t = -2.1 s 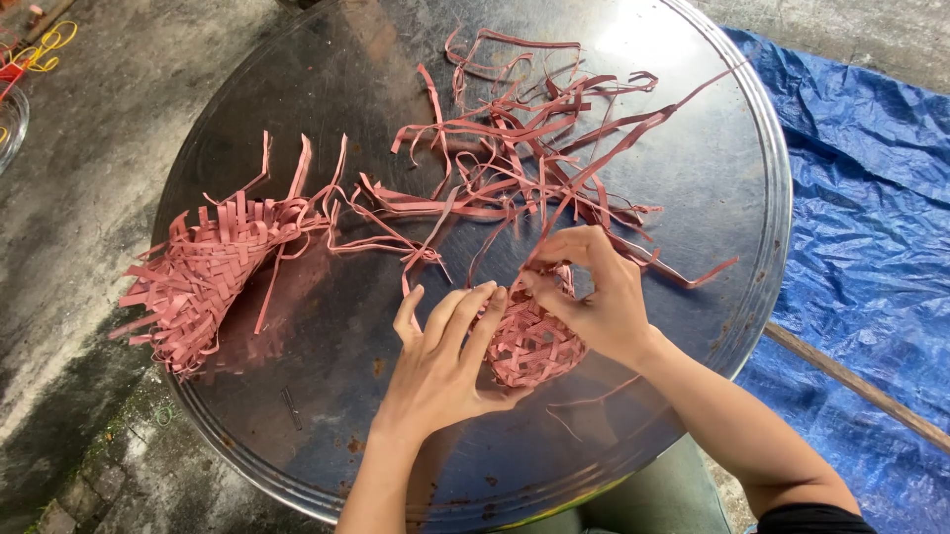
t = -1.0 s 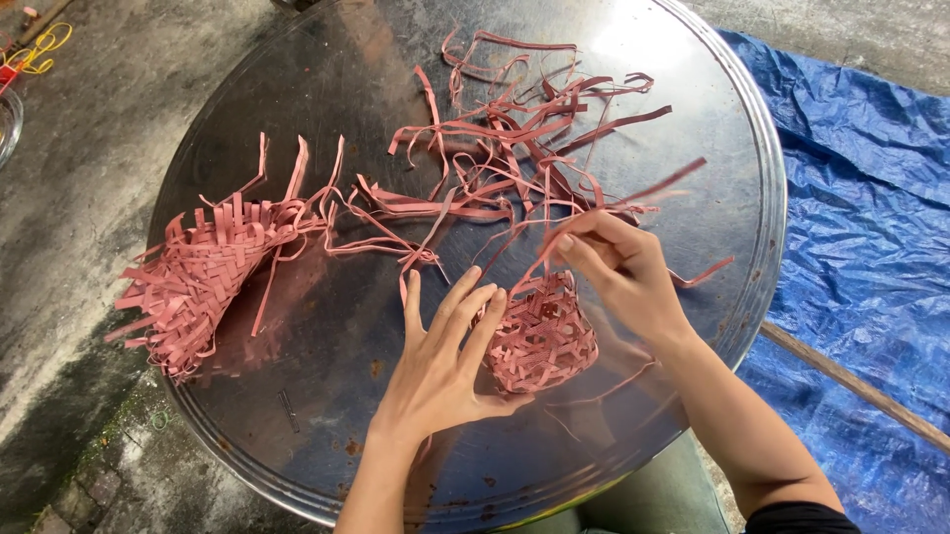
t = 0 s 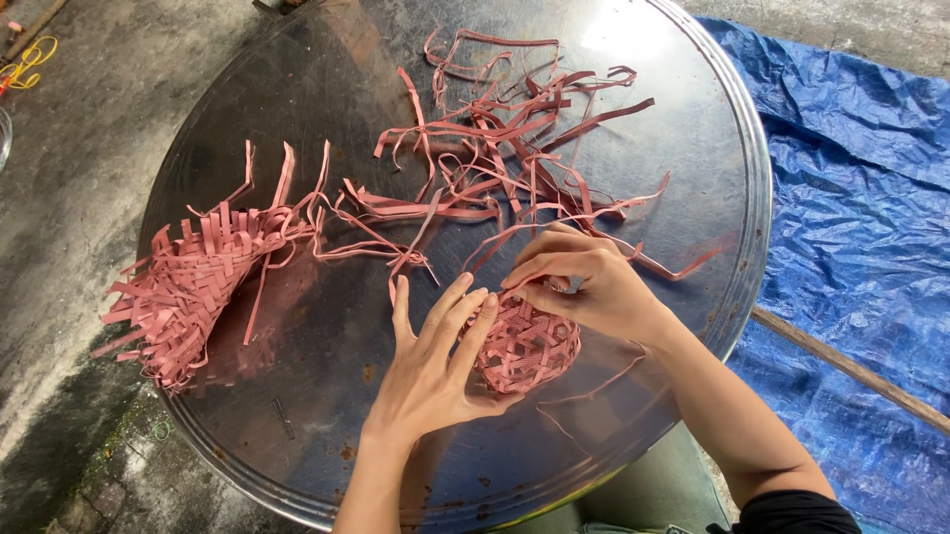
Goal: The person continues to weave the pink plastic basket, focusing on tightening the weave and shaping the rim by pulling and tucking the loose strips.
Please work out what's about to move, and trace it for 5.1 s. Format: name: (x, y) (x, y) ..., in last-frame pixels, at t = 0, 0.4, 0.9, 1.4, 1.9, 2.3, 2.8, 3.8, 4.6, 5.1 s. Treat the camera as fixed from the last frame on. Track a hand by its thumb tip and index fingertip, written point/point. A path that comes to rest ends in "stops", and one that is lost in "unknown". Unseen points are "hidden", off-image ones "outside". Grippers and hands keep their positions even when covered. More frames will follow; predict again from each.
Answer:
small pink open-weave basket: (527, 341) (525, 341) (519, 332) (509, 324) (506, 317) (506, 319) (502, 317) (506, 322) stops
long pink plastic strip: (512, 282) (508, 279) (485, 259) (476, 259) (478, 261) (482, 270) (482, 273) (490, 298) (507, 299) (505, 302)
left hand: (524, 391)/(494, 300) (525, 391)/(492, 298) (518, 380)/(497, 304) (521, 391)/(500, 295) (486, 343)/(467, 287) (513, 368)/(473, 292) (506, 368)/(472, 281) (466, 319)/(480, 308) (505, 346)/(491, 320) (505, 339)/(490, 321)
right hand: (516, 288)/(505, 291) (515, 293)/(501, 284) (526, 284)/(513, 281) (498, 307)/(492, 282) (511, 286)/(504, 274) (505, 291)/(501, 281) (514, 287)/(504, 281) (501, 324)/(497, 300) (513, 326)/(514, 313) (514, 322)/(510, 309)

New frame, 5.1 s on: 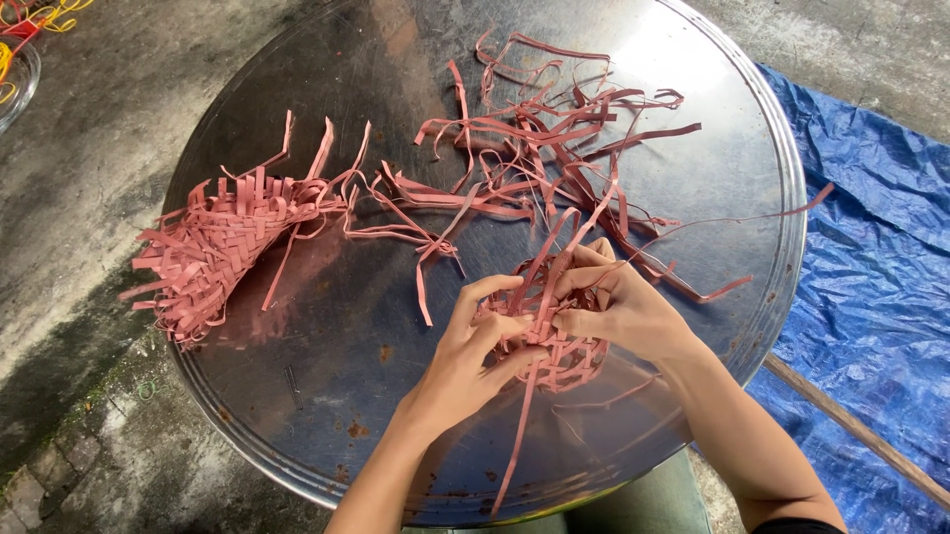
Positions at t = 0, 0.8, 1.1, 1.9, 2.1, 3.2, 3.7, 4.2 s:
long pink plastic strip: (543, 309) (535, 305) (534, 297) (536, 299) (534, 299) (507, 278) stops
left hand: (541, 345)/(530, 325) (536, 341)/(527, 316) (528, 337)/(524, 310) (529, 338)/(522, 297) (492, 310)/(479, 259) (500, 317)/(497, 299) (498, 325)/(499, 306) (495, 308)/(492, 297)
right hand: (551, 329)/(547, 317) (558, 324)/(604, 336) (562, 294)/(615, 320) (555, 283)/(557, 283) (548, 277)/(550, 277) (554, 301)/(536, 294) (532, 301)/(535, 309) (531, 303)/(531, 298)

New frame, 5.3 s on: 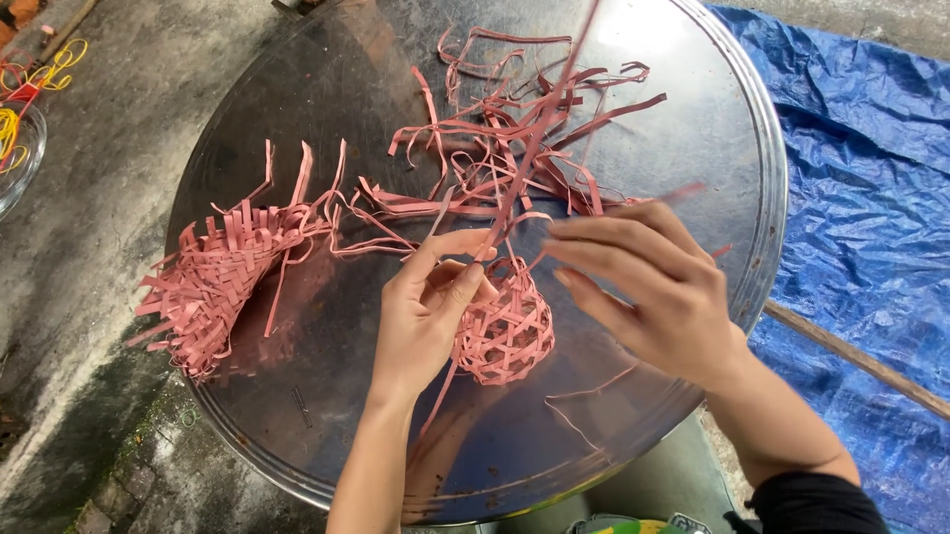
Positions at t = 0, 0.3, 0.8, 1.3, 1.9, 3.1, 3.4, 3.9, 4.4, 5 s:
long pink plastic strip: (499, 225) (509, 241) (494, 255) (514, 255) (523, 279) (487, 269) (496, 278) (494, 278) (492, 268) (548, 193)
left hand: (480, 270)/(490, 244) (480, 273)/(498, 250) (485, 285)/(498, 251) (493, 278)/(512, 267) (494, 289)/(510, 279) (467, 278)/(477, 272) (478, 296)/(493, 299) (484, 293)/(486, 306) (490, 285)/(494, 279) (466, 276)/(476, 269)
right hand: (562, 273)/(551, 257) (532, 222)/(525, 222) (508, 249)/(499, 240) (544, 221)/(526, 249) (537, 260)/(536, 238) (499, 270)/(501, 268) (510, 269)/(504, 271) (503, 274)/(497, 270) (496, 280)/(507, 268) (626, 119)/(621, 86)

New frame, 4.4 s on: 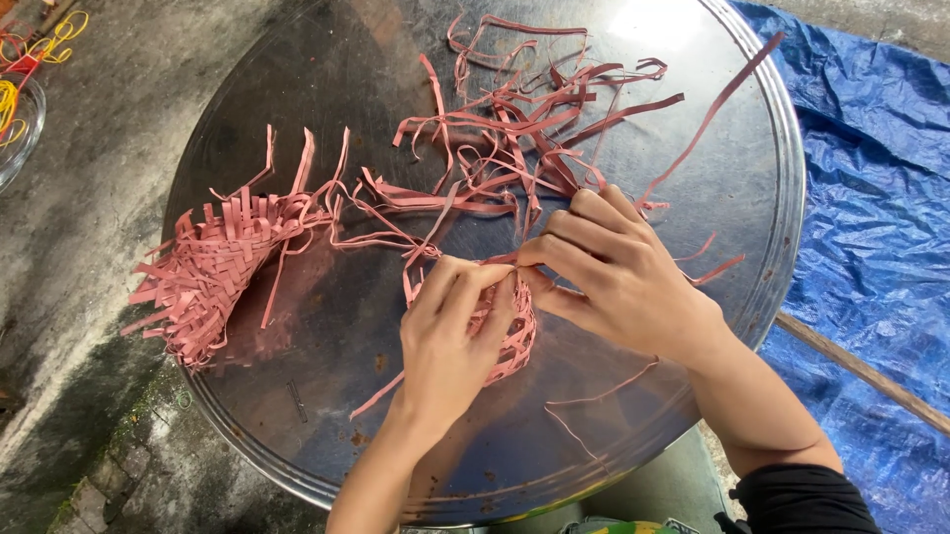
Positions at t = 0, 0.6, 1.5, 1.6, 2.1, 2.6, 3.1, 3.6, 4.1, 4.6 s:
small pink open-weave basket: (491, 326) (491, 326) (531, 312) (531, 308) (543, 328) (553, 340) (556, 332) (559, 331) (558, 330) (551, 325)
long pink plastic strip: (512, 261) (574, 185) (705, 280) (745, 335) (577, 253) (587, 262) (561, 254) (551, 246) (545, 261) (527, 281)
left hand: (508, 278)/(514, 273) (484, 268)/(494, 262) (489, 317)/(510, 321) (492, 312)/(512, 316) (504, 302)/(524, 306) (556, 375)/(549, 330) (545, 353)/(544, 328) (549, 347)/(549, 331) (551, 343)/(552, 329) (536, 340)/(535, 329)
right hand: (518, 274)/(528, 262) (665, 108)/(660, 72) (858, 120)/(831, 92) (789, 202)/(753, 172) (556, 220)/(611, 243) (530, 241)/(533, 261) (529, 229)/(534, 251) (522, 220)/(534, 240) (548, 233)/(542, 230) (575, 312)/(594, 314)

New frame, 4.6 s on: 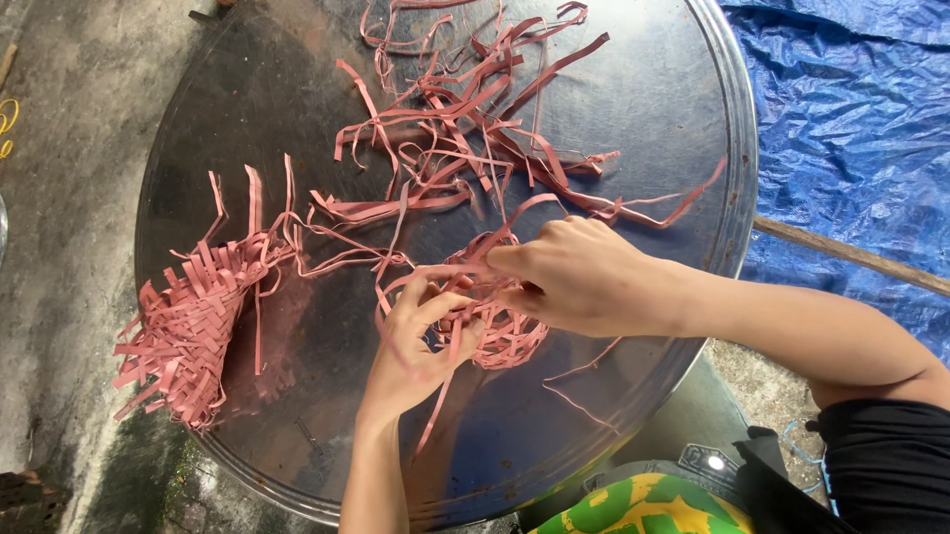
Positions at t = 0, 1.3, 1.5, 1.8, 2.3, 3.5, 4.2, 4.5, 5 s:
small pink open-weave basket: (491, 309) (483, 313) (484, 312) (484, 312) (484, 316) (481, 310) (470, 303) (464, 300) (460, 305)
left hand: (482, 327)/(479, 315) (482, 324)/(482, 319) (481, 326)/(483, 316) (477, 326)/(483, 313) (475, 327)/(486, 313) (492, 350)/(475, 318) (462, 328)/(440, 308) (459, 325)/(439, 304) (446, 319)/(433, 296)
right hand: (508, 290)/(528, 288) (487, 302)/(487, 298) (488, 296)/(468, 299) (486, 297)/(477, 296) (486, 306)/(489, 301) (497, 293)/(503, 294) (478, 282)/(467, 283) (486, 284)/(468, 282) (487, 275)/(454, 257)

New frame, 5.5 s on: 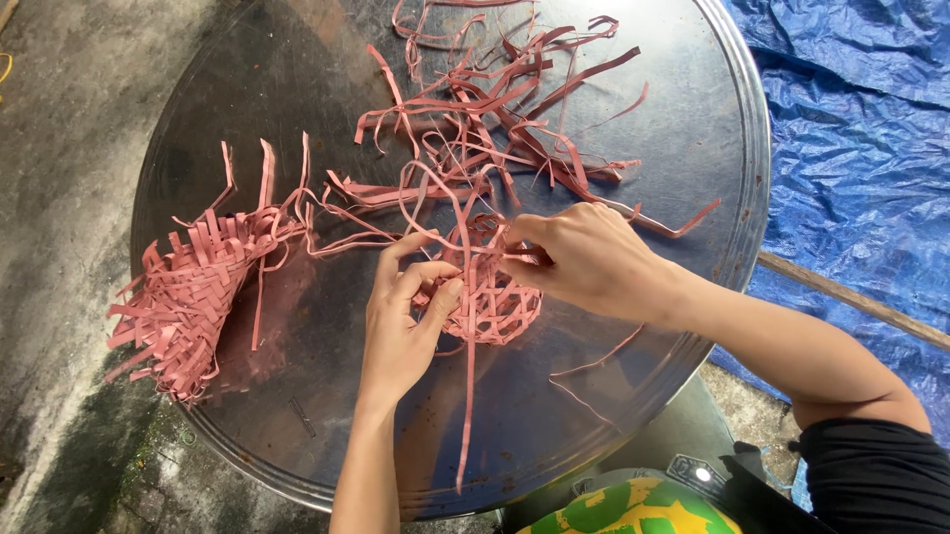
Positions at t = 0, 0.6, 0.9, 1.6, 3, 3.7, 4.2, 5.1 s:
small pink open-weave basket: (484, 286) (491, 290) (492, 291) (490, 294) (480, 306) (481, 305) (488, 305) (493, 303)
long pink plastic strip: (469, 270) (475, 271) (474, 272) (476, 273) (460, 264) (459, 248) (458, 247) (469, 248)
left hand: (455, 283)/(453, 274) (466, 291)/(469, 283) (460, 291)/(478, 289) (461, 294)/(469, 297) (438, 298)/(449, 299) (436, 294)/(445, 294) (443, 293)/(455, 291) (449, 288)/(461, 289)
right hand: (511, 266)/(511, 250) (508, 271)/(512, 263) (509, 266)/(508, 261) (509, 267)/(513, 269) (470, 270)/(475, 272) (502, 243)/(510, 254) (478, 226)/(485, 242) (481, 249)/(489, 262)

